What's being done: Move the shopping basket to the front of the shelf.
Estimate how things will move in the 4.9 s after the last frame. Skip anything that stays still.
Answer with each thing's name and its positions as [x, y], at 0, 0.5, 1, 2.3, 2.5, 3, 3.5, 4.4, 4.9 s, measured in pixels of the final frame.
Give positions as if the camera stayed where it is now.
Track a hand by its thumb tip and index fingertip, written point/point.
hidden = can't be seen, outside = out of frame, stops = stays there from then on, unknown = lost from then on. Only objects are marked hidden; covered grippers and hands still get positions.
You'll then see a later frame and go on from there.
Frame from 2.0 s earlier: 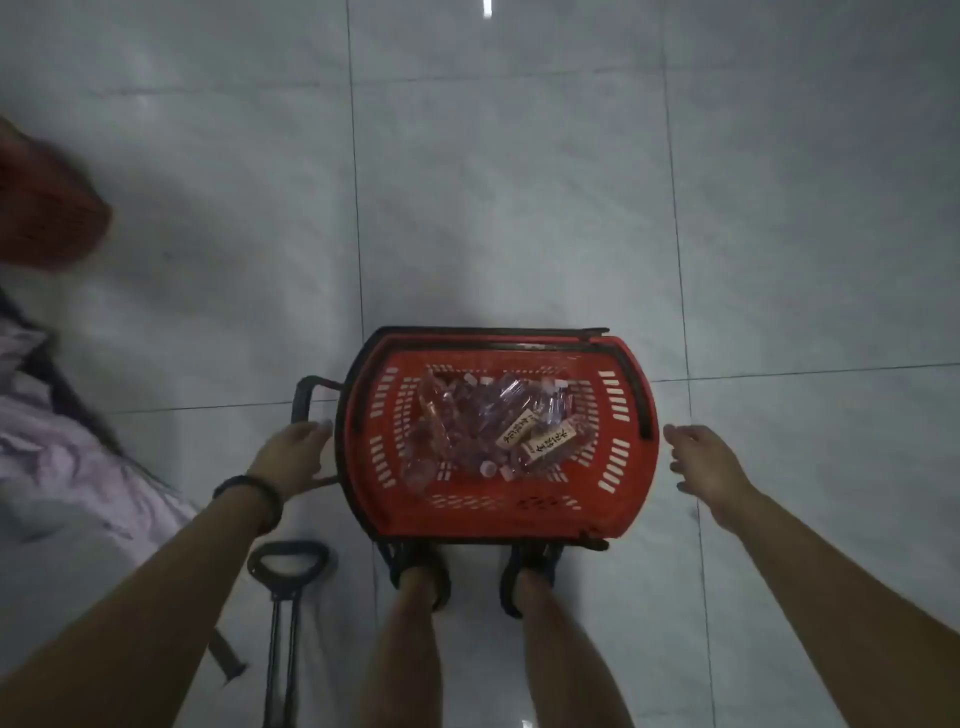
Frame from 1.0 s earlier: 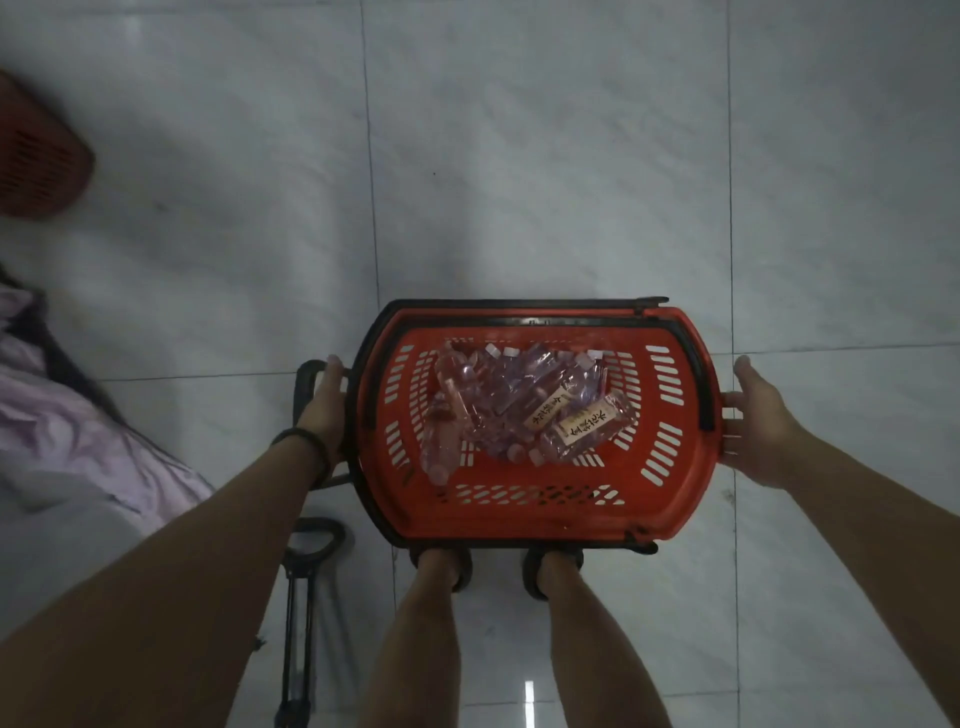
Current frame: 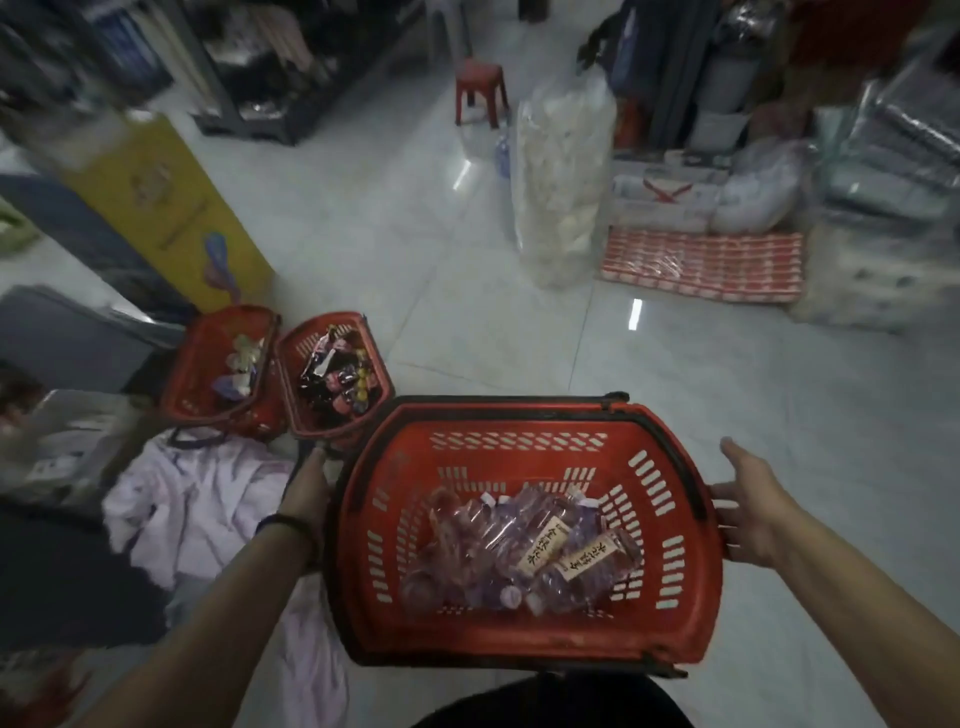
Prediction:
red shopping basket: [525, 533] [441, 319] [404, 175] [395, 26] [400, 8] outside outside outside outside
left hand: [330, 446]/[366, 472] [279, 278]/[312, 296] [284, 132]/[314, 156] outside/[334, 24] outside/[342, 6] outside outside outside outside
right hand: [718, 439]/[688, 498] [565, 219]/[566, 275] [501, 115]/[503, 150] outside/[456, 18] outside outside outside outside outside

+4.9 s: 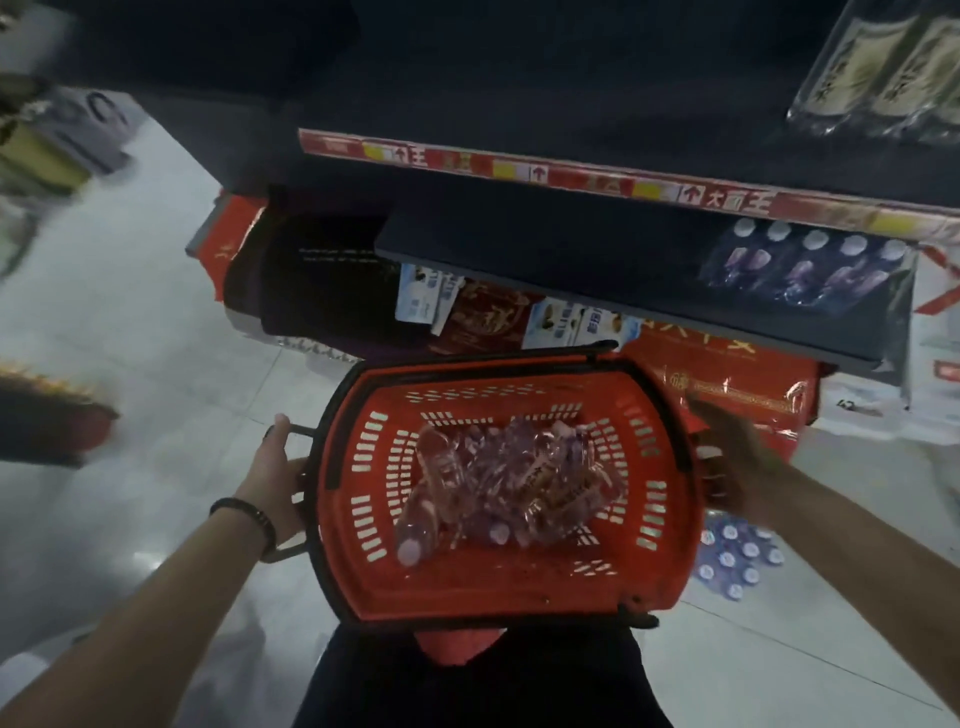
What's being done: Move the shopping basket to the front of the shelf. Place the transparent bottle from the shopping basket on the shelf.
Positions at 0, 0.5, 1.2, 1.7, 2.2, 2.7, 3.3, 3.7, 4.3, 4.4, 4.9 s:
red shopping basket: [506, 488] [535, 413] [512, 439] [513, 449] stops
large clear bottle with cream label: [415, 527] [415, 527] [415, 527] [415, 527] [415, 527] [415, 527] hidden hidden [475, 430] [477, 425] [486, 417]
large clear bottle with cream label: [442, 474] [442, 474] [442, 474] [442, 474] [442, 474] [442, 474] [442, 474] [457, 461] [503, 418] [505, 415] [508, 408]
left hand: [293, 414]/[347, 468] [405, 331]/[431, 376] [447, 375]/[448, 391] [462, 396]/[460, 386] [481, 409]/[488, 399] [481, 441]/[484, 429] [481, 458]/[471, 440] unknown
right hand: [686, 398]/[666, 454] [690, 397]/[664, 419] [616, 446]/[597, 461] [565, 450]/[583, 443] unknown

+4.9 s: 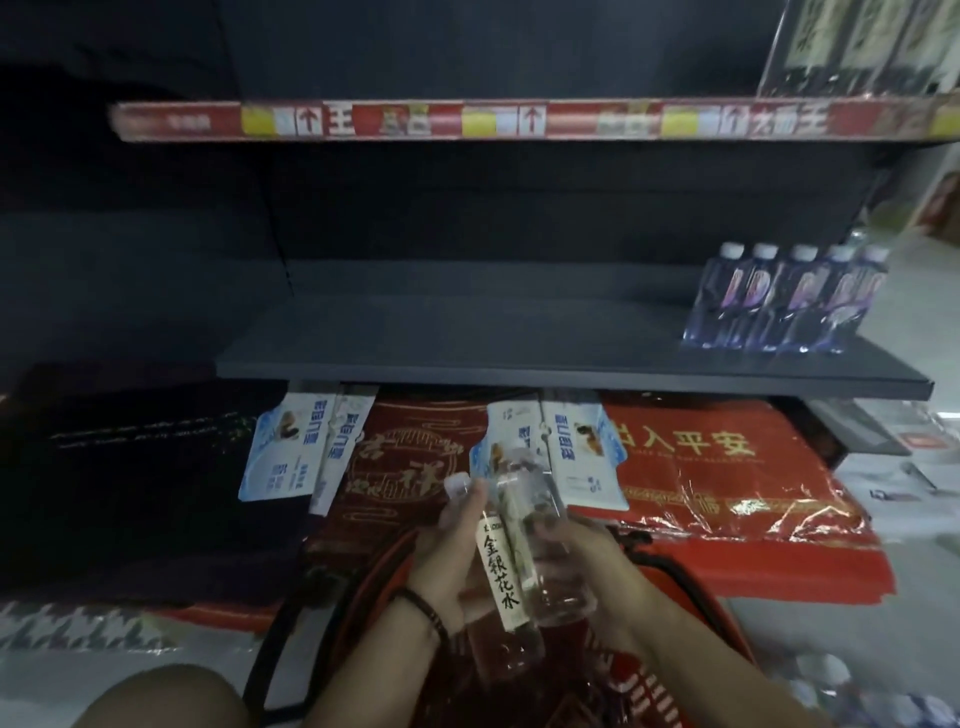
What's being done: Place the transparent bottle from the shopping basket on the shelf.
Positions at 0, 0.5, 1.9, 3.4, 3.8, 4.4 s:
large clear bottle with cream label: [492, 585] [502, 545] [387, 32] hidden hidden hidden
large clear bottle with cream label: [540, 540] [579, 507] [442, 30] hidden hidden hidden
left hand: [500, 480]/[507, 512] [530, 505]/[541, 482] outside outside [587, 726]/[531, 679] outside/[559, 713]
right hand: [528, 524]/[520, 534] [554, 507]/[544, 482] [413, 61]/[433, 31] unknown

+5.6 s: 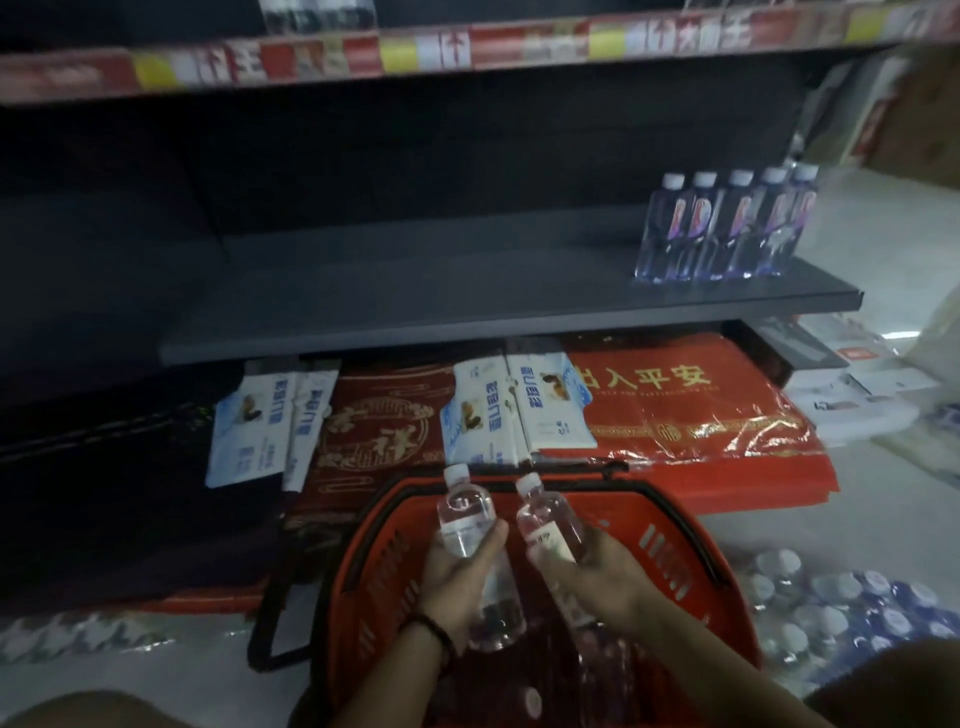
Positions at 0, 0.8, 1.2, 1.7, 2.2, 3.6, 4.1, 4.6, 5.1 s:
large clear bottle with cream label: [478, 560] [301, 187] outside outside outside hidden hidden hidden hidden
large clear bottle with cream label: [559, 558] [406, 182] outside outside outside hidden hidden hidden hidden
left hand: [509, 526]/[503, 531] [346, 198]/[324, 162] outside outside [254, 21]/outside unknown
right hand: [529, 552]/[537, 557] [343, 183]/[357, 124] outside outside outside unknown

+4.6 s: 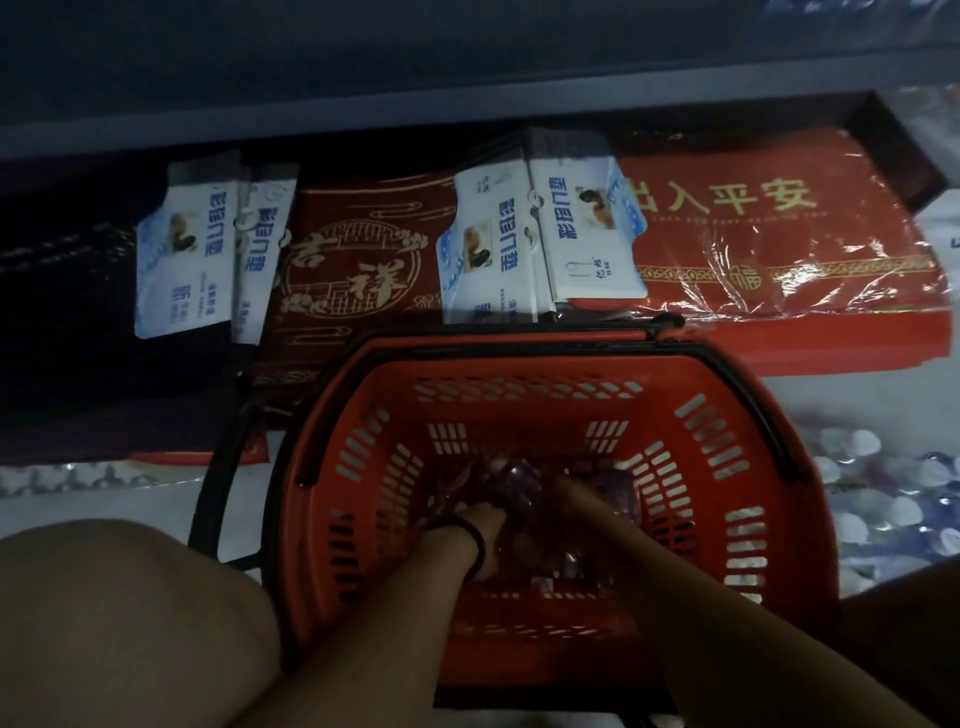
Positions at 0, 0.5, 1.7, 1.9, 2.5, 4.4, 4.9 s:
small purple-tinted bottle: hidden [465, 482] outside outside outside stops
small purple-tinted bottle: hidden [523, 437] outside outside outside stops
left hand: [500, 556]/[500, 527] [508, 472]/[498, 462] outside outside outside [581, 509]/[527, 484] [573, 497]/[521, 479]
right hand: [535, 488]/[544, 482] [518, 469]/[508, 451] outside outside outside [588, 511]/[604, 507] unknown

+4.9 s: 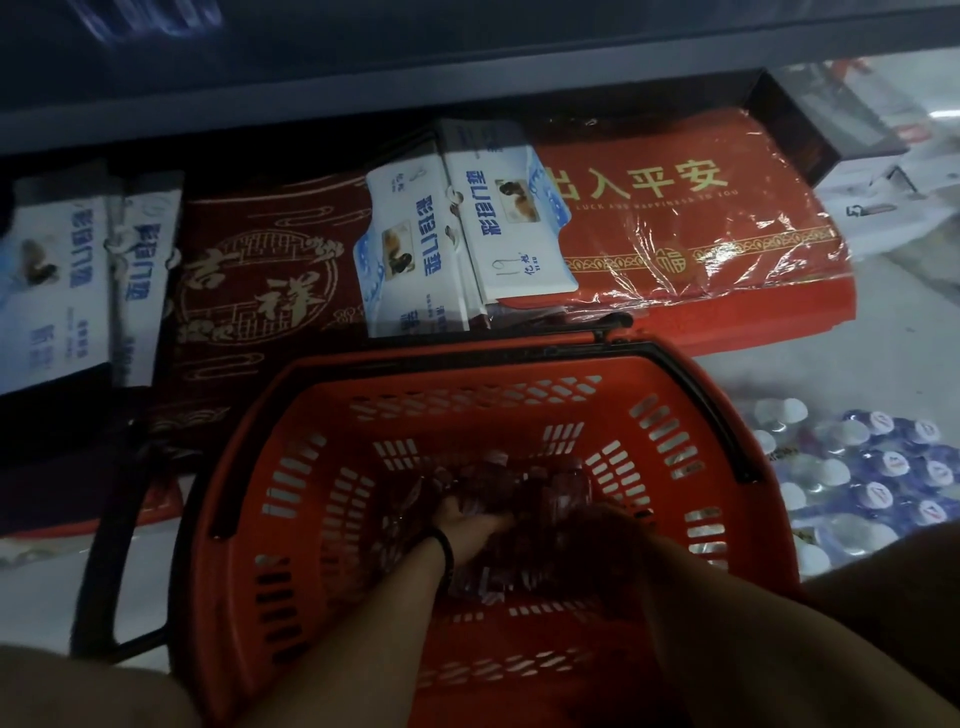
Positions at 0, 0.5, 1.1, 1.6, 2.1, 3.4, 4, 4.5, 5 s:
small purple-tinted bottle: [487, 510] [445, 493] [178, 145] outside outside outside stops
small purple-tinted bottle: hidden [501, 502] [276, 121] outside outside outside stops
small purple-tinted bottle: hidden hidden hidden hidden hidden hidden hidden [476, 500] [372, 414]
small purple-tinted bottle: hidden hidden hidden hidden hidden hidden hidden [518, 488] [500, 429]
left hand: [526, 506]/[473, 491] [476, 504]/[475, 483] [134, 153]/[130, 85] outside outside unknown

